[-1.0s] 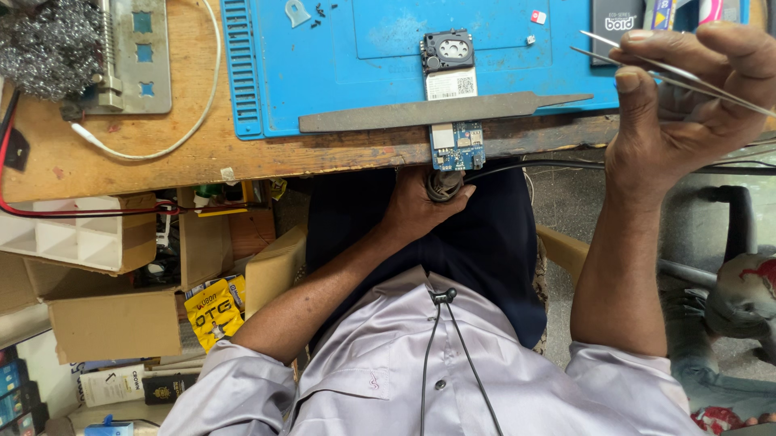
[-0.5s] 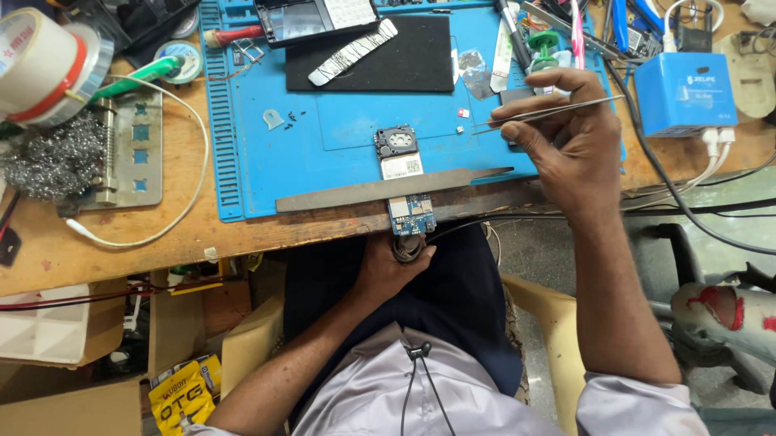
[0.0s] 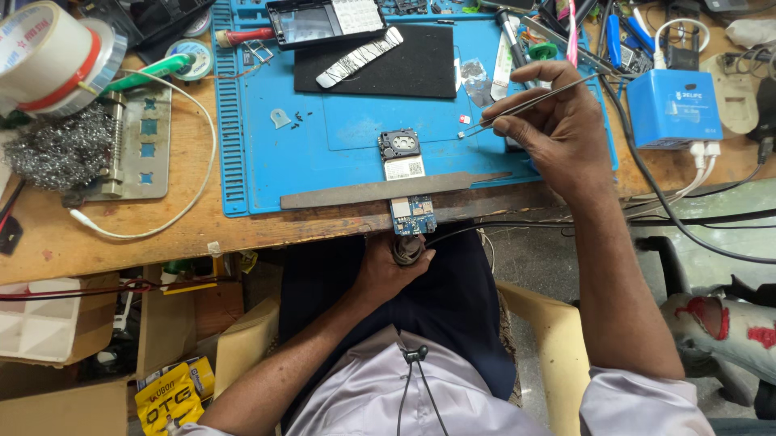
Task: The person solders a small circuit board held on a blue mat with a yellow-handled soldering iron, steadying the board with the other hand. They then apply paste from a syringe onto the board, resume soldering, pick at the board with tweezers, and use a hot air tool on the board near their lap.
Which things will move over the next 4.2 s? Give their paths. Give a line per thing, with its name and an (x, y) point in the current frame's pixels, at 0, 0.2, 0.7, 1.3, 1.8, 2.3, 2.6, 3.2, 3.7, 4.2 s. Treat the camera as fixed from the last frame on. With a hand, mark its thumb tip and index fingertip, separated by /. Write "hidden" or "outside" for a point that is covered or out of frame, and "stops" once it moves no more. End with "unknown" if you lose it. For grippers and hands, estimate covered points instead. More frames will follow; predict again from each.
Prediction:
metal tweezers: (531, 103) (528, 104) (526, 106) (527, 108) (534, 108) (532, 109) (544, 103) (567, 191) (525, 216) (521, 216)
tiny silver connector: (461, 134) (461, 134) (461, 134) (461, 134) (461, 134) (468, 135) (470, 133) (463, 200) (431, 230) (432, 230)
right hand: (496, 122)/(518, 79) (492, 123)/(514, 79) (489, 126)/(509, 82) (493, 129)/(514, 84) (500, 123)/(519, 85) (496, 125)/(506, 97) (497, 127)/(513, 101) (512, 196)/(548, 175) (466, 231)/(505, 204) (473, 227)/(510, 200)

